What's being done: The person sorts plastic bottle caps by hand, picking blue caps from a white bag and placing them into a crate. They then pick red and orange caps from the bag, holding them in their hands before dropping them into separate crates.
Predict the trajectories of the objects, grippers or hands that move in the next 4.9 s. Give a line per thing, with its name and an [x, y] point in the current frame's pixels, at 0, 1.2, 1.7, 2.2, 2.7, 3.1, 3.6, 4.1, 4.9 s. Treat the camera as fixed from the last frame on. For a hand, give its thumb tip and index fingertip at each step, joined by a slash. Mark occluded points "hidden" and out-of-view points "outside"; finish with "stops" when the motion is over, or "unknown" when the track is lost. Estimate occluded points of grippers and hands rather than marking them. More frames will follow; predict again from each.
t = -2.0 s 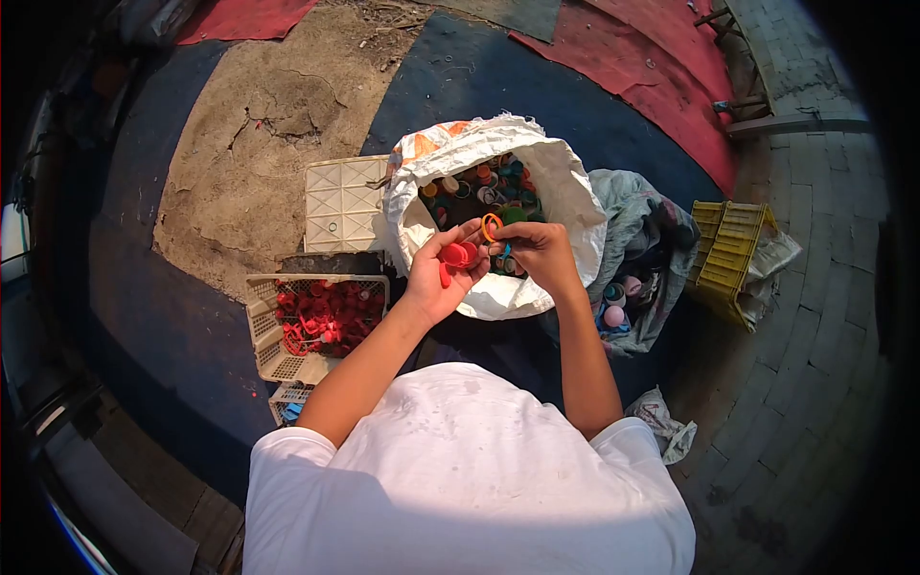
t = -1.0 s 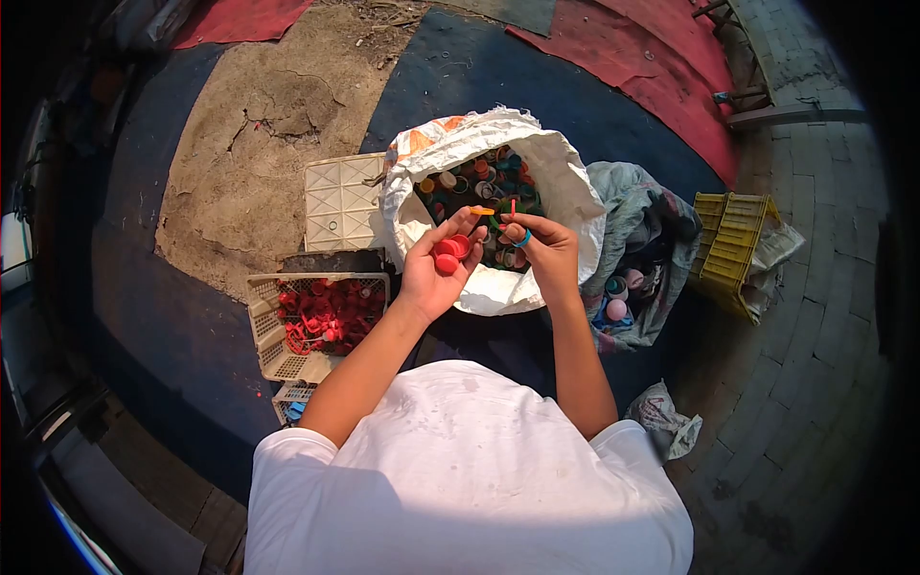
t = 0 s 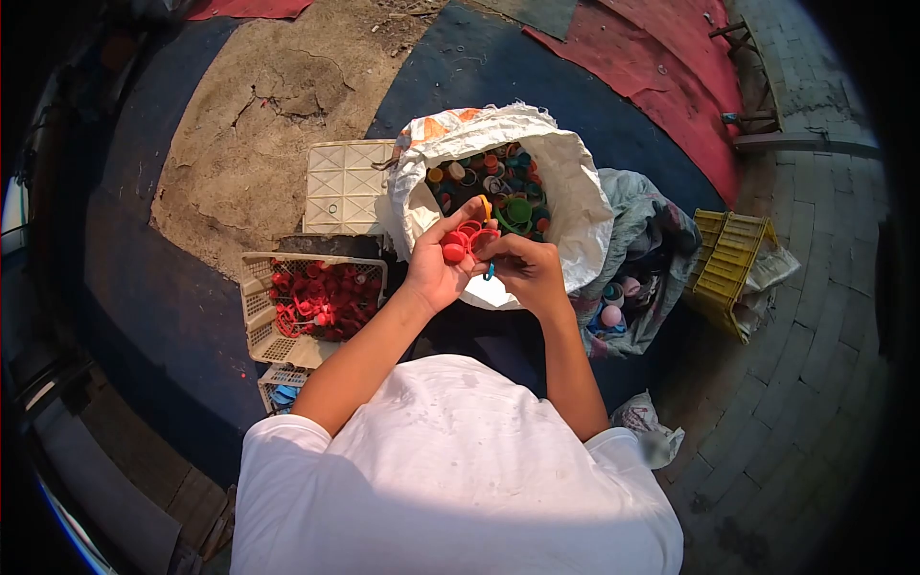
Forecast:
handful of red bottle caps: [460, 243] [454, 242] [452, 245] [452, 244] [450, 240] [442, 237] [453, 234] [461, 235] [507, 236]
orange plastic ring: [486, 207] [477, 202] [476, 210] [472, 216] [470, 211] [462, 208] hidden hidden hidden
red bottle cap: hidden hidden hidden hidden hidden [524, 185] [491, 218] [485, 208] hidden
left hand: [456, 214]/[477, 201] [450, 211]/[466, 198] [451, 215]/[466, 201] [449, 215]/[467, 201] [446, 212]/[467, 199] [438, 209]/[456, 196] [447, 207]/[467, 195] [458, 203]/[480, 193] [500, 226]/[505, 200]
right hand: [493, 264]/[486, 252] [532, 247]/[524, 223] [527, 197]/[523, 190] [519, 197]/[516, 190] [510, 199]/[514, 190] [526, 193]/[532, 176] [499, 234]/[506, 212] [487, 245]/[489, 218] [541, 215]/[519, 176]

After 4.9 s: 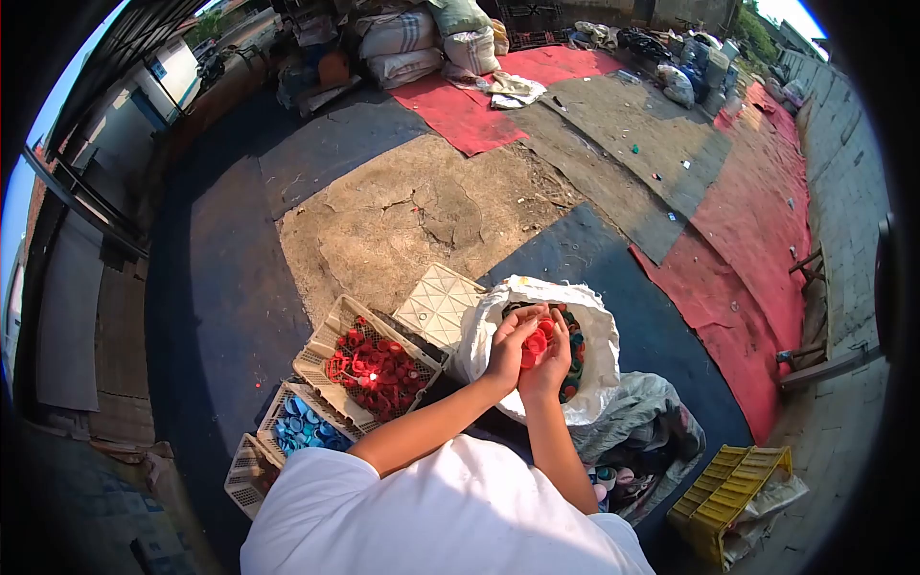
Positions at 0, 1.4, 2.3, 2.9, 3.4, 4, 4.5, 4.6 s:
handful of red bottle caps: [536, 342] [323, 466] [337, 408] [324, 375] [331, 369] hidden hidden hidden
left hand: [533, 324]/[542, 312] [303, 464]/[296, 452] [325, 407]/[322, 389] [299, 384]/[309, 374] [305, 398]/[312, 394] [329, 409]/[338, 405] [398, 425]/[408, 421] [415, 423]/[423, 419]
right hand: [559, 330]/[557, 309] [312, 464]/[311, 443] [332, 394]/[325, 395] [333, 371]/[331, 374] [363, 365]/[358, 368] [402, 414]/[403, 411] [479, 479]/[482, 472] [497, 474]/[498, 468]

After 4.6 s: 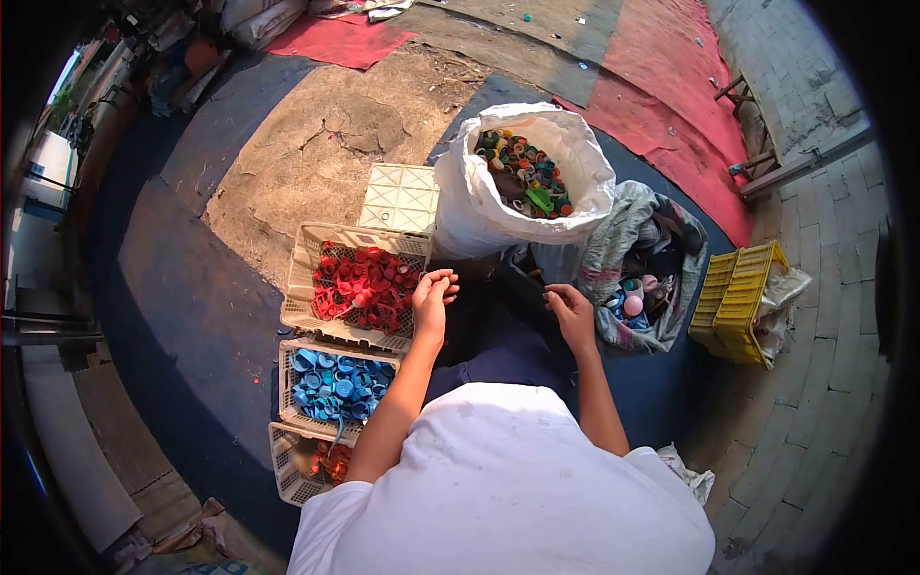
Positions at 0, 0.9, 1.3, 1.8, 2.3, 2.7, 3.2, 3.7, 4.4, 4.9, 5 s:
handful of orange bottle caps: hidden hidden hidden hidden [529, 155] [535, 164] [520, 175] [519, 186] [519, 185] [524, 177] [522, 178]
left hand: [444, 279]/[450, 271] [521, 172]/[523, 169] [507, 173]/[511, 172] [508, 170]/[513, 169] [520, 139]/[526, 143] [526, 157]/[530, 157] [517, 168]/[522, 164] [512, 173]/[522, 172] [512, 173]/[523, 173] [508, 164]/[525, 164] [506, 162]/[528, 162]
right hand: [552, 293]/[548, 288] [521, 160]/[518, 160] [526, 159]/[526, 159] [533, 157]/[535, 158] [536, 162]/[535, 159] [544, 163]/[541, 158] [545, 148]/[543, 145] [493, 169]/[491, 169] [505, 161]/[509, 159] [532, 165]/[530, 163] [532, 167]/[527, 161]

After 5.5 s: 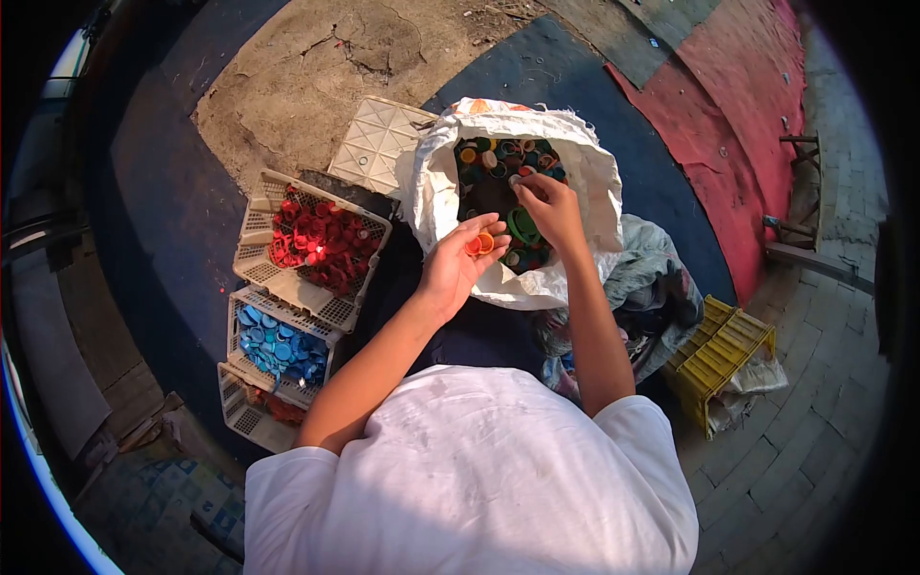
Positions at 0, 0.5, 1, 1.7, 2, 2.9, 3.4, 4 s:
right hand: [519, 189]/[519, 185] [495, 166]/[491, 160] [478, 167]/[487, 163] [492, 205]/[497, 199] [484, 160]/[489, 145] [487, 155]/[487, 138] [487, 154]/[488, 143] [492, 239]/[495, 226]

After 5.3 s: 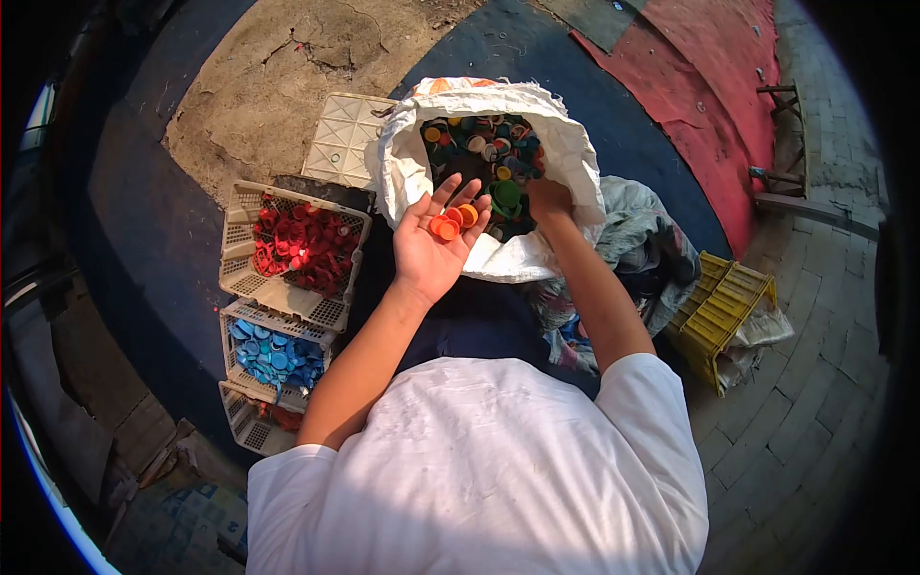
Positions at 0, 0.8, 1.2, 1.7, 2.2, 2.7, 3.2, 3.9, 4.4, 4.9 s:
handful of orange bottle caps: [451, 221] [471, 217] [454, 215] [460, 219] [460, 217] [459, 217] [463, 217] [459, 220] [466, 218] [457, 213]
left hand: [427, 194]/[457, 179] [451, 191]/[481, 179] [434, 191]/[463, 175] [440, 196]/[470, 184] [436, 194]/[470, 179] [436, 193]/[468, 181] [441, 190]/[475, 181] [436, 196]/[469, 184] [440, 193]/[471, 185] [432, 188]/[460, 171]
right hand: [538, 197]/[536, 196] [504, 183]/[499, 176] [531, 219]/[529, 212] [525, 217]/[527, 213] [507, 198]/[515, 196] [536, 195]/[529, 181] [528, 228]/[525, 220] [521, 218]/[522, 217] [498, 197]/[497, 192] [534, 175]/[532, 171]

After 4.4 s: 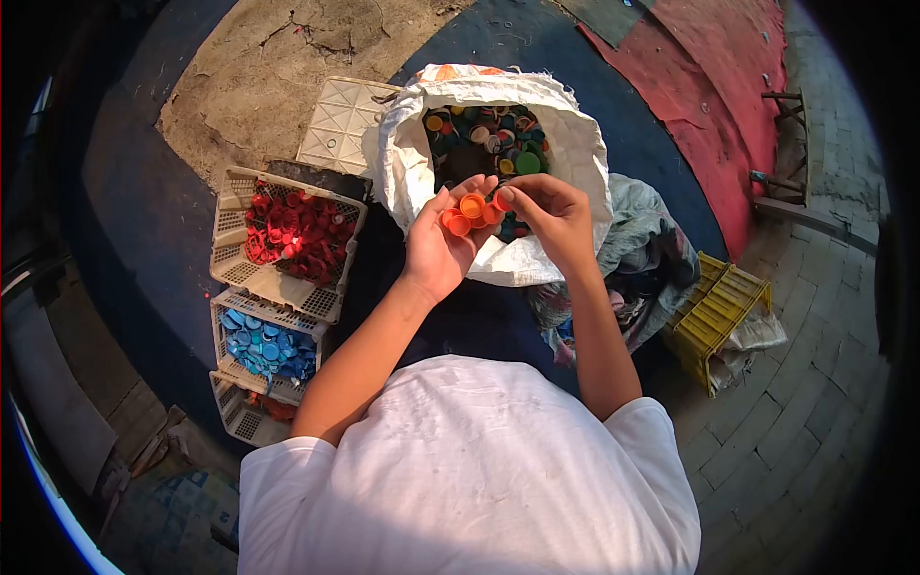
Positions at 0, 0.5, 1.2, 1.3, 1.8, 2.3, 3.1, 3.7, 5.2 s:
handful of orange bottle caps: [471, 214] [462, 209] [462, 213] [464, 216] [463, 209] [419, 211] [255, 378] [266, 485] [252, 465]
left hand: [445, 187]/[478, 179] [436, 181]/[467, 164] [437, 184]/[471, 167] [436, 186]/[471, 169] [426, 176]/[459, 149] [359, 186]/[404, 139] [232, 397]/[219, 362] [261, 500]/[247, 488] [256, 484]/[250, 468]
right hand: [507, 194]/[505, 188] [545, 172]/[543, 168] [527, 223]/[525, 225] [525, 226]/[525, 225] [477, 249]/[495, 232] [492, 172]/[452, 115] [241, 346]/[224, 315] [246, 473]/[240, 462] [247, 460]/[255, 442]

